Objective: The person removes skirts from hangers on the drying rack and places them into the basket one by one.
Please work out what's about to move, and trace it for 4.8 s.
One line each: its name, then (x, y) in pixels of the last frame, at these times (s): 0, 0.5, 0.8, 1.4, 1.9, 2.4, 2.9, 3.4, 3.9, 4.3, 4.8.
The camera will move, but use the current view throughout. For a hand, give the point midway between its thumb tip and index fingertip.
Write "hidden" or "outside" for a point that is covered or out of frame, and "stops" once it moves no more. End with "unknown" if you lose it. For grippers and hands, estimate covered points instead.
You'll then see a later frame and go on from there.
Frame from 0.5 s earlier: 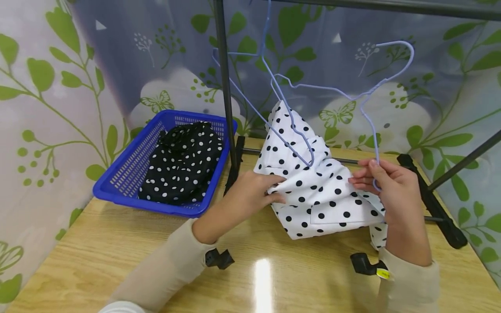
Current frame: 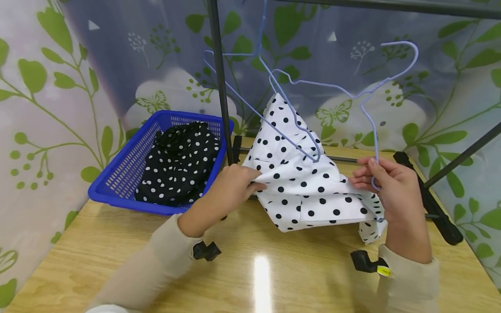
white skirt with black polka dots: (299, 176) (289, 167) (284, 166) (289, 170) (289, 172) (287, 171) (286, 170) (284, 169) (286, 173) (295, 182) (294, 186)
lavender wire hanger: (358, 99) (357, 101) (355, 104) (351, 111) (352, 113) (352, 111) (355, 114) (351, 116) (351, 115) (349, 112) (345, 115)
left hand: (261, 187) (248, 178) (242, 177) (249, 184) (249, 183) (246, 178) (243, 175) (240, 180) (242, 192) (252, 201) (252, 202)

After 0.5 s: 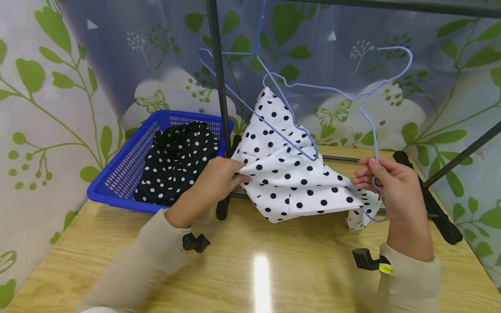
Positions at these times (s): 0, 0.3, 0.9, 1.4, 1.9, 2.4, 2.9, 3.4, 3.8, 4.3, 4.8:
white skirt with black polka dots: (288, 167) (284, 165) (288, 170) (289, 172) (286, 171) (286, 169) (283, 169) (285, 173) (294, 182) (294, 186) (291, 178)
lavender wire hanger: (356, 101) (354, 103) (351, 110) (352, 113) (352, 111) (355, 113) (351, 115) (351, 115) (349, 112) (345, 114) (349, 113)
left hand: (248, 178) (242, 177) (248, 184) (248, 183) (245, 178) (243, 175) (240, 180) (241, 192) (252, 201) (252, 202) (241, 194)

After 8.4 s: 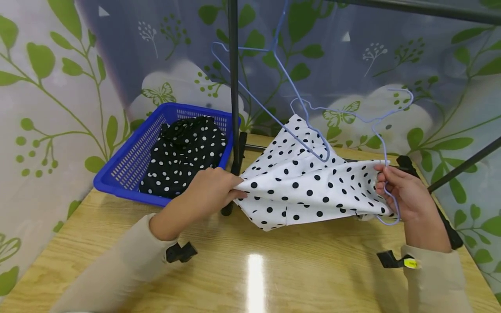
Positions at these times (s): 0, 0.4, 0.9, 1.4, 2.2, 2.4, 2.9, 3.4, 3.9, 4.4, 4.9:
white skirt with black polka dots: (302, 181) (298, 176) (299, 179) (305, 187) (315, 193) (313, 191) (306, 184) (304, 183) (300, 177) (300, 177) (303, 174)
lavender wire hanger: (368, 123) (367, 122) (371, 122) (371, 123) (375, 123) (374, 124) (375, 127) (380, 129) (386, 128) (392, 128) (408, 126)
left hand: (242, 194) (237, 187) (240, 200) (250, 212) (256, 215) (252, 206) (242, 189) (240, 181) (240, 167) (241, 154) (235, 144)
right hand: (374, 167) (372, 167) (373, 166) (372, 165) (372, 164) (371, 165) (373, 167) (378, 169) (384, 169) (390, 168) (400, 168)

